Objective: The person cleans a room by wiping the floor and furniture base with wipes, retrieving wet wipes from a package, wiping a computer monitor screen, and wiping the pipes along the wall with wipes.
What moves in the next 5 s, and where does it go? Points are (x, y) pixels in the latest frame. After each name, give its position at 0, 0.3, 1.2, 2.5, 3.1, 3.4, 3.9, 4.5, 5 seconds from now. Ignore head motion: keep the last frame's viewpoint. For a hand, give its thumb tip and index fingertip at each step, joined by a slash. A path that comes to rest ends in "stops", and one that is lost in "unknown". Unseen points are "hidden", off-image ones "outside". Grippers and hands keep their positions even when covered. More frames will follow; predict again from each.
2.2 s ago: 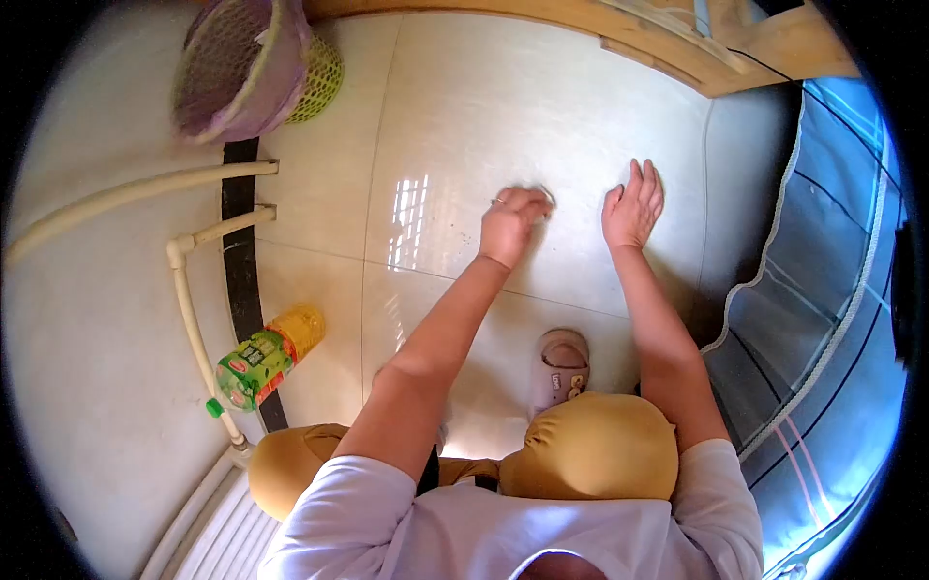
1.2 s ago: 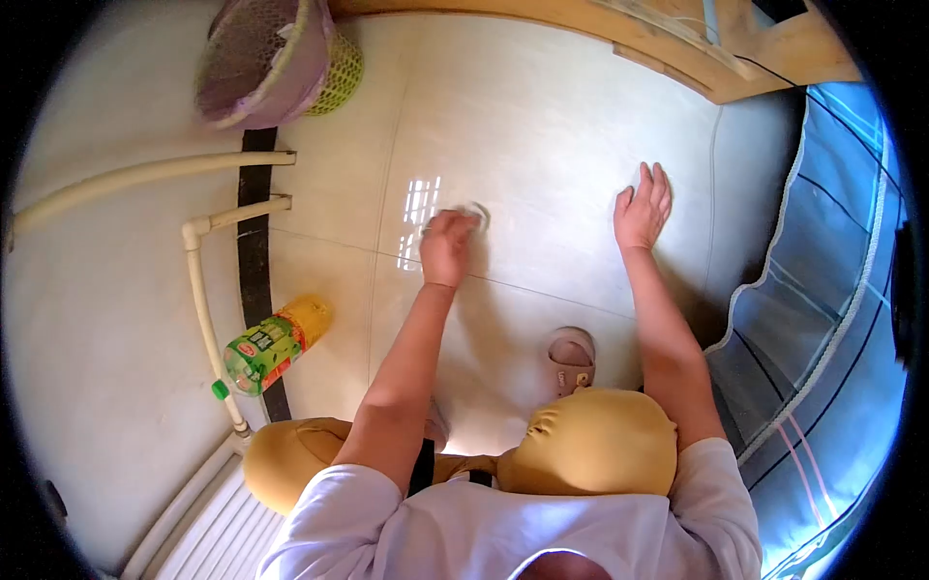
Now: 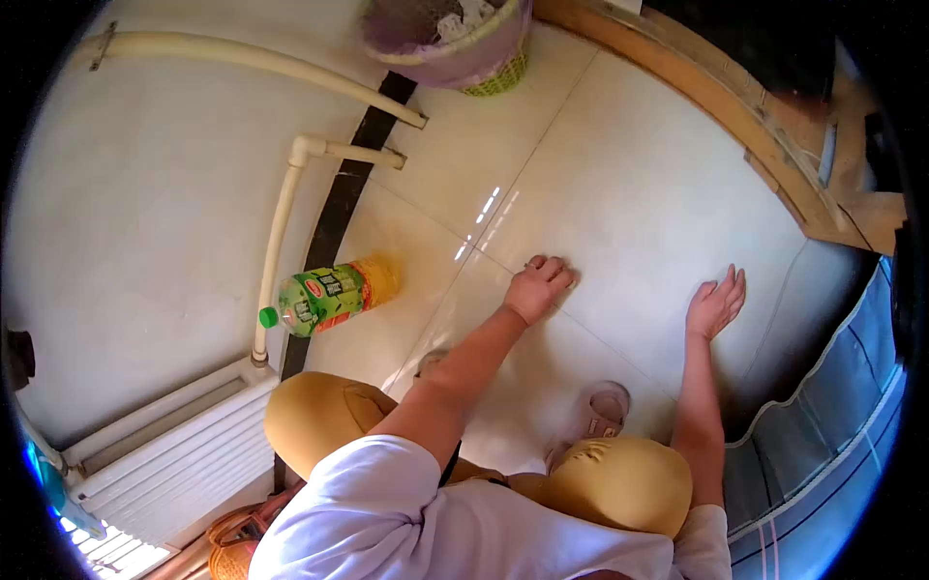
small crumpled white wipe: (566, 273) (510, 137) hidden hidden hidden hidden hidden hidden hidden
green-capped plastic tea bottle: (331, 294) (331, 294) (331, 294) (561, 261) hidden hidden hidden (852, 141) (861, 147)
left hand: (558, 286)/(570, 276) (488, 147)/(500, 128) (232, 301)/(221, 281) (576, 300)/(595, 253) (573, 286)/(576, 193) (574, 284)/(575, 190) (573, 286)/(574, 192) (575, 288)/(576, 191) (572, 295)/(575, 197)
right hand: (717, 281)/(735, 265) (715, 286)/(735, 269) (666, 281)/(665, 264) (544, 332)/(608, 227) unknown

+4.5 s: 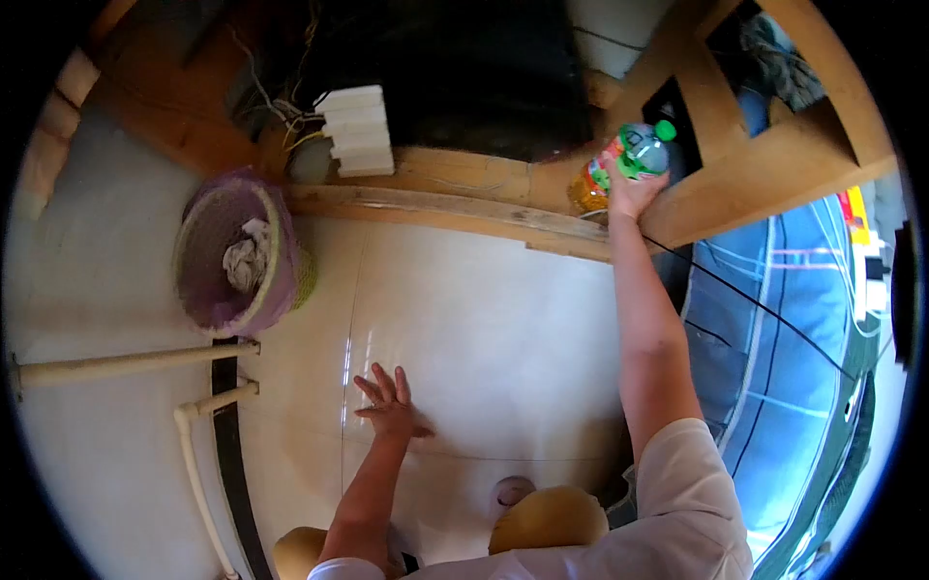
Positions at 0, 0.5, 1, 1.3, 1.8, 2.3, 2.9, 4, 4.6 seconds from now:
green-capped plastic tea bottle: (621, 167) (640, 166) stops
left hand: (435, 437)/(397, 366) (435, 443)/(398, 373) (420, 491)/(421, 432) (451, 560)/(461, 517) outside unknown
right hand: (603, 154)/(666, 161) (635, 281)/(639, 246) (734, 569)/(760, 544) (737, 557)/(743, 539) (742, 558)/(747, 541) outside/(710, 567) unknown

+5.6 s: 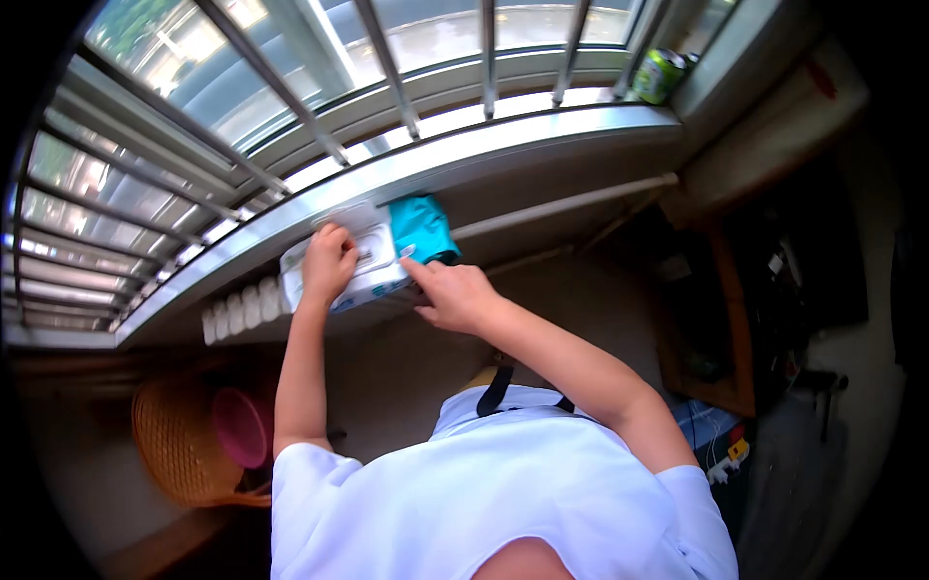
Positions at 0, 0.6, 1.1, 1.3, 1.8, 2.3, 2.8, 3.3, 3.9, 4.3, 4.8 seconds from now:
maroon cloth: (424, 293) (427, 299) (433, 301) (439, 295) (501, 318) (587, 352) (657, 348) (690, 358) (590, 205) stops
large white wet wipe: hidden (274, 249) (374, 333) (370, 334) (487, 328) (595, 332) (646, 322) (651, 300) (586, 280) (680, 245) (800, 334)
left hand: (354, 250)/(349, 251) (190, 247)/(198, 234) (392, 302)/(362, 269) (374, 289)/(324, 244) (486, 281)/(479, 265) (615, 339)/(630, 298) (644, 318)/(648, 308) (643, 285)/(650, 285) (572, 271)/(579, 259) (681, 268)/(683, 252) (800, 323)/(797, 322)
right hand: (424, 307)/(411, 260) (423, 308)/(407, 261) (431, 311)/(417, 265) (437, 310)/(424, 268) (517, 319)/(491, 301) (590, 335)/(591, 318) (664, 338)/(670, 326) (720, 348)/(712, 337) (588, 210)/(597, 183) (698, 293)/(691, 280) (803, 356)/(794, 342)

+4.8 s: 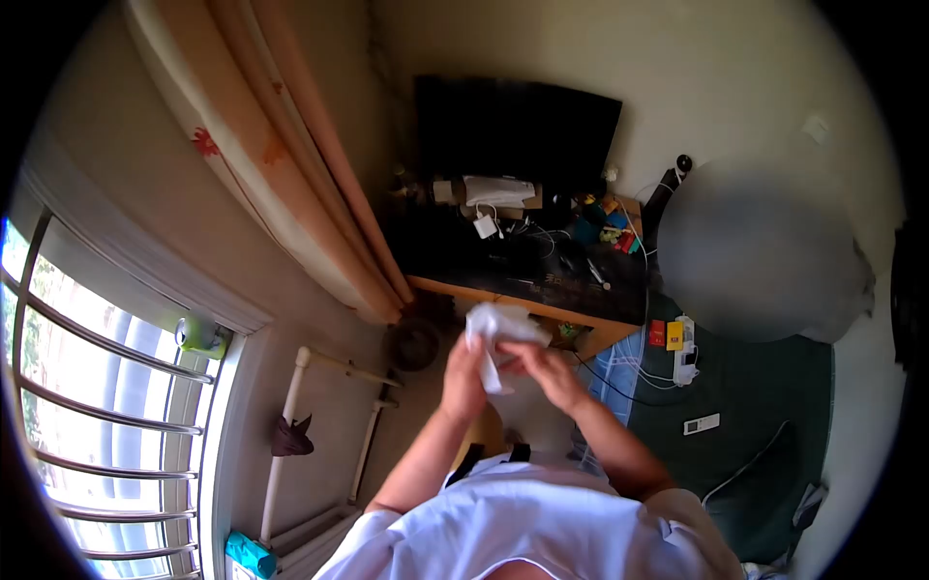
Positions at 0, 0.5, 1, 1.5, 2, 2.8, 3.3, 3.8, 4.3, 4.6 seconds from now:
large white wet wipe: (499, 336) (499, 218) (484, 146) (494, 75) (492, 88) (442, 102) (482, 134) (471, 131) (444, 157) (515, 133)
left hand: (477, 339)/(489, 324) (486, 213)/(497, 206) (469, 148)/(474, 147) (516, 83)/(512, 72) (526, 101)/(497, 83) (476, 90)/(438, 103) (518, 118)/(483, 131) (512, 116)/(475, 128) (456, 136)/(441, 159) (555, 124)/(516, 129)
right hand: (528, 354)/(506, 348) (512, 223)/(518, 217) (490, 171)/(487, 155) (623, 97)/(625, 99) (593, 89)/(595, 82) (582, 96)/(584, 90) stops

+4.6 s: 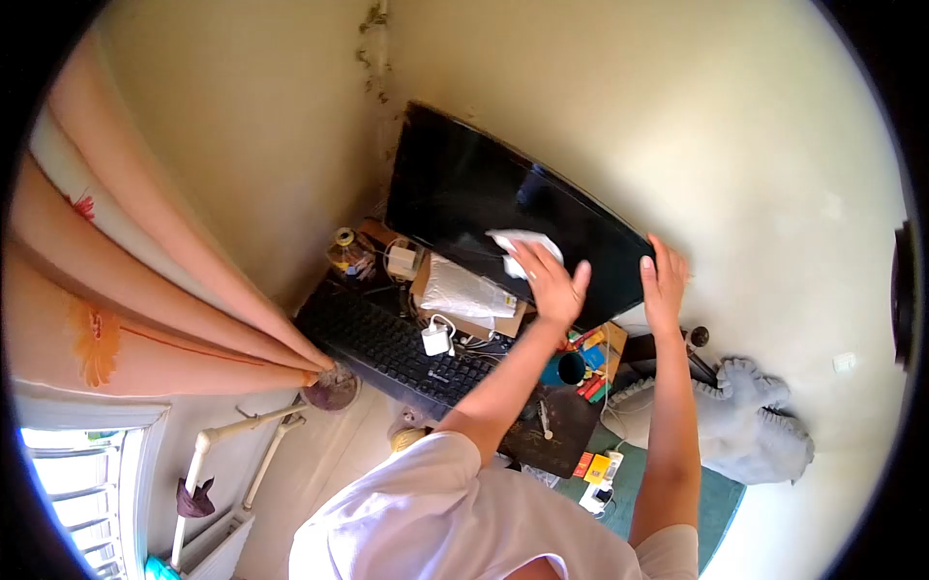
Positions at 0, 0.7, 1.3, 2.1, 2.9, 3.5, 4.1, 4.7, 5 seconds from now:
large white wet wipe: (525, 249) (527, 186) (592, 299) (566, 306) (594, 288) (627, 296) (496, 135) (400, 177) (396, 192)
left hand: (586, 263)/(530, 242) (565, 244)/(530, 184) (554, 336)/(602, 305) (515, 335)/(576, 315) (541, 319)/(607, 298) (585, 328)/(637, 306) (533, 198)/(509, 131) (445, 159)/(393, 170) (436, 165)/(391, 185)
right hand: (646, 258)/(653, 238) (665, 258)/(657, 238) (674, 257)/(658, 240) (669, 258)/(658, 240) (695, 246)/(662, 237) (704, 240)/(669, 231) (694, 232)/(670, 223) (677, 247)/(657, 239) (671, 246)/(654, 237)

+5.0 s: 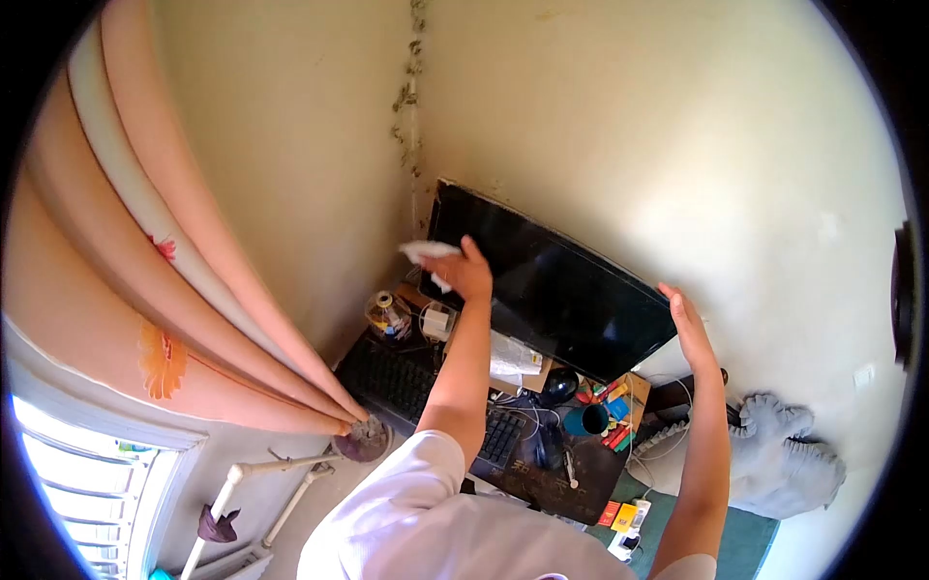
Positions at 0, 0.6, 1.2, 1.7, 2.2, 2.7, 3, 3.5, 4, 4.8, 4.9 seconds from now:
large white wet wipe: (431, 260) (530, 279) (543, 332) (561, 380) (500, 497) (608, 378) (555, 343) (492, 323) (539, 347) (551, 364) (547, 372)
left hand: (466, 235)/(426, 253) (595, 296)/(543, 276) (578, 312)/(537, 328) (543, 367)/(565, 358) (480, 488)/(494, 479) (384, 507)/(392, 503) (370, 487)/(376, 485) (359, 452)/(364, 449) (376, 448)/(380, 445) (419, 473)/(423, 470) (419, 472)/(423, 469)
right hand: (676, 295)/(662, 288) (675, 299)/(663, 291) (672, 298)/(662, 289) (671, 312)/(671, 294) (502, 505)/(507, 486) (618, 379)/(621, 372) (538, 342)/(550, 332) (489, 343)/(487, 337) (530, 363)/(531, 360) (560, 397)/(557, 385) (563, 401)/(560, 390)

